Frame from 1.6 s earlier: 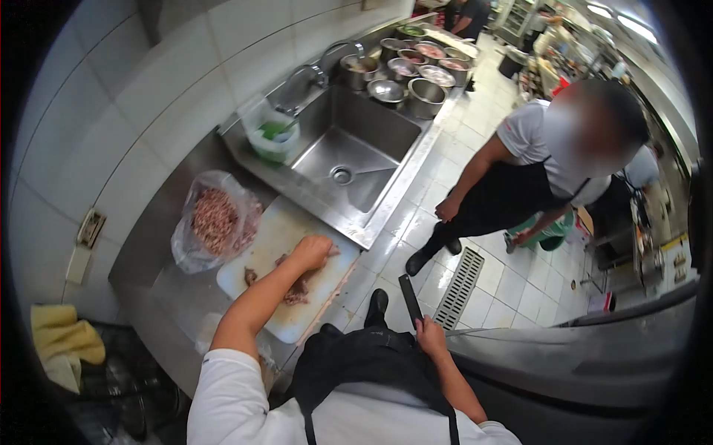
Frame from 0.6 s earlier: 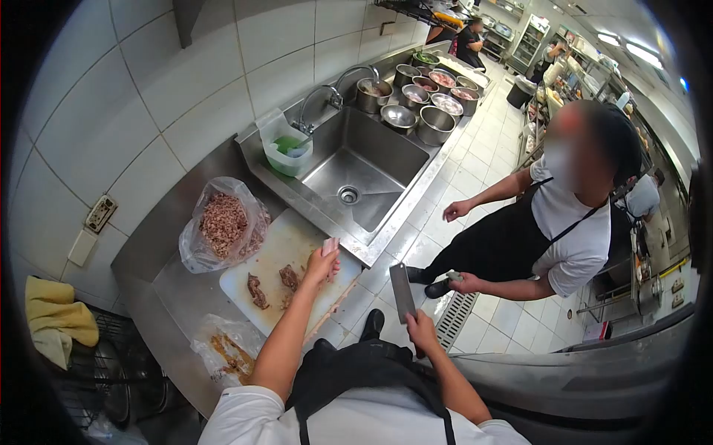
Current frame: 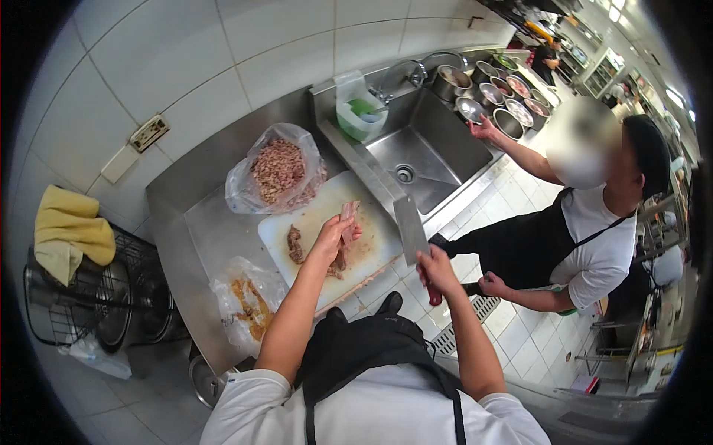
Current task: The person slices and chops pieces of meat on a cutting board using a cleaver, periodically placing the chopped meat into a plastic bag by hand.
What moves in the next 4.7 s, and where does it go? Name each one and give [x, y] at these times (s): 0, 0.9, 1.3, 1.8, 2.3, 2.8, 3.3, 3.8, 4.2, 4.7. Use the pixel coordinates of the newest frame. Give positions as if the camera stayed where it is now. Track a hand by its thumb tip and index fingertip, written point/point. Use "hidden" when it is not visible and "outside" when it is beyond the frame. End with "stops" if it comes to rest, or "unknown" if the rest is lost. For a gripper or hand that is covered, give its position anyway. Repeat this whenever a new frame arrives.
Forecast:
steel cleaver: [412, 234] [418, 277] [428, 278] [376, 260] [370, 255] [366, 241] [365, 243] [361, 237] [363, 241] [362, 247]
pale pink meat strips: [349, 220] [435, 168] [439, 167] [439, 167] [439, 167] [439, 167] hidden hidden hidden hidden
thick pinkish-brown meat piece: [339, 258] [339, 258] [336, 247] [333, 236] [345, 234] [352, 233] [351, 231] [347, 228] stops
left hand: [350, 218]/[354, 217] [413, 176]/[406, 175] [409, 164]/[404, 155] [344, 251]/[328, 235] [348, 237]/[333, 225] [346, 229]/[339, 221] stops
right hand: [417, 253]/[418, 258] [426, 301]/[430, 302] [433, 302]/[436, 305] [390, 284]/[395, 286] [380, 278]/[385, 278] [378, 262]/[383, 264] [376, 263]/[382, 266] [371, 255]/[378, 259] [371, 258]/[379, 262] [369, 262]/[376, 267]

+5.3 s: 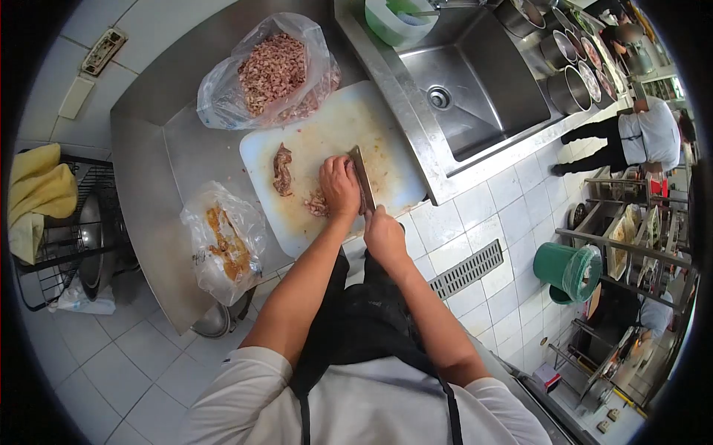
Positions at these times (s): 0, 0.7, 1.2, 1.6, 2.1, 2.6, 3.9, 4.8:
steel cleaver: [363, 184] [382, 203] [369, 192] [366, 182] [363, 179] [366, 170] [359, 176] [372, 226]
right hand: [367, 211]/[374, 217] [389, 237]/[397, 244] [378, 224]/[388, 229] [374, 213]/[384, 218] [370, 206]/[379, 212] [373, 202]/[382, 208] [367, 206]/[376, 208] [381, 258]/[390, 262]

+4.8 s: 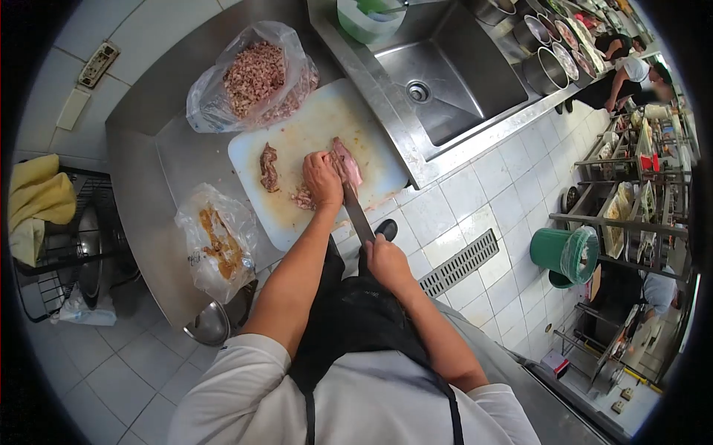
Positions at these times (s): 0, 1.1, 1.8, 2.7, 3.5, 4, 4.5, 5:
steel cleaver: [356, 214] [347, 189] [340, 181] [330, 161] [336, 151] [335, 178] [330, 170] [322, 149]
left hand: [328, 156]/[325, 154] [325, 173]/[316, 156] [325, 164]/[320, 153] stops
right hand: [367, 244]/[377, 248] [356, 222]/[364, 224] [352, 213]/[359, 214] [337, 192]/[344, 190] [349, 184]/[356, 182] [348, 211]/[355, 210] [342, 203]/[347, 204] [331, 181]/[338, 182]

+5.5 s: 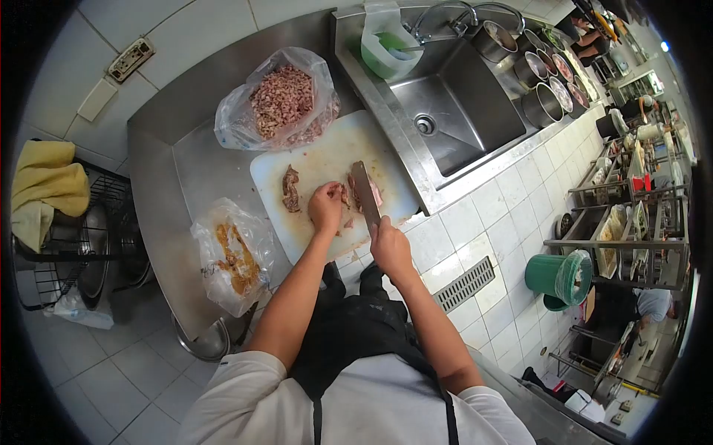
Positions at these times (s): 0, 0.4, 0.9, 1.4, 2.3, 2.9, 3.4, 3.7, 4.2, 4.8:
steel cleaver: [365, 197] [356, 209] [368, 227] [358, 207] [355, 199] [350, 190] [354, 203] [361, 223] [396, 212] [399, 215]
left hand: [339, 188]/[336, 184] [340, 190]/[337, 183] [341, 188]/[338, 185] [339, 189]/[337, 184] [338, 189]/[336, 185] [337, 188]/[335, 183] [339, 189]/[336, 184] [339, 188]/[335, 182] [378, 212]/[360, 174] [374, 214]/[373, 177]
right hand: [373, 228]/[381, 230] [366, 235]/[370, 236] [381, 253]/[385, 250] [368, 235]/[375, 238] [365, 229]/[370, 227] [356, 219]/[365, 220] [361, 230]/[369, 232] [374, 248]/[382, 246] [402, 239]/[409, 243] [406, 243]/[412, 246]

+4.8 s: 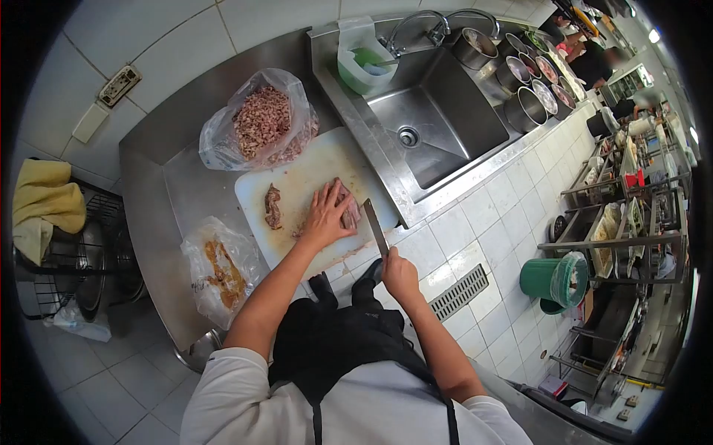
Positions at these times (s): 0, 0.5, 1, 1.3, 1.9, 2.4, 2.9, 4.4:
steel cleaver: [377, 229] [376, 221] [373, 225] [371, 218] [362, 217] [355, 206] [348, 169] [356, 207]
left hand: [352, 229]/[350, 193] [354, 216]/[350, 191] [348, 195]/[346, 177] [342, 194]/[338, 181] [347, 215]/[341, 200] [349, 204]/[340, 186] [348, 205]/[338, 186] [347, 211]/[338, 188]
right hand: [384, 257]/[391, 259] [386, 247]/[393, 249] [388, 252]/[396, 254] [383, 244]/[390, 247] [374, 246]/[378, 249] [367, 236]/[371, 238] [355, 195]/[362, 199] [365, 233]/[372, 237]

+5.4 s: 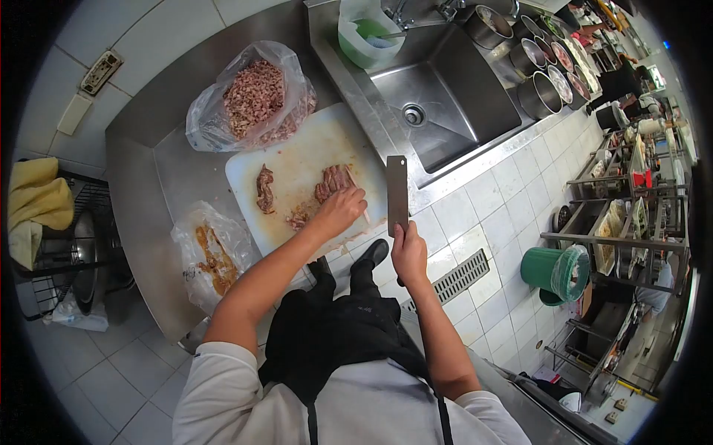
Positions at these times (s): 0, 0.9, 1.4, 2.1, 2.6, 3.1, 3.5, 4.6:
steel cleaver: [398, 197] [349, 193] [342, 172] [356, 200] [344, 189] [344, 185] [361, 233] [336, 170]
left hand: [357, 210]/[360, 206] [345, 192]/[334, 169] [344, 194]/[335, 170] [338, 192]/[329, 169] stops
right hand: [398, 227]/[402, 233] [363, 230]/[364, 231] [352, 201]/[358, 202] [366, 237]/[373, 240] [356, 226]/[359, 226] [350, 216]/[357, 218] [373, 262]/[380, 264] [344, 202]/[351, 203]

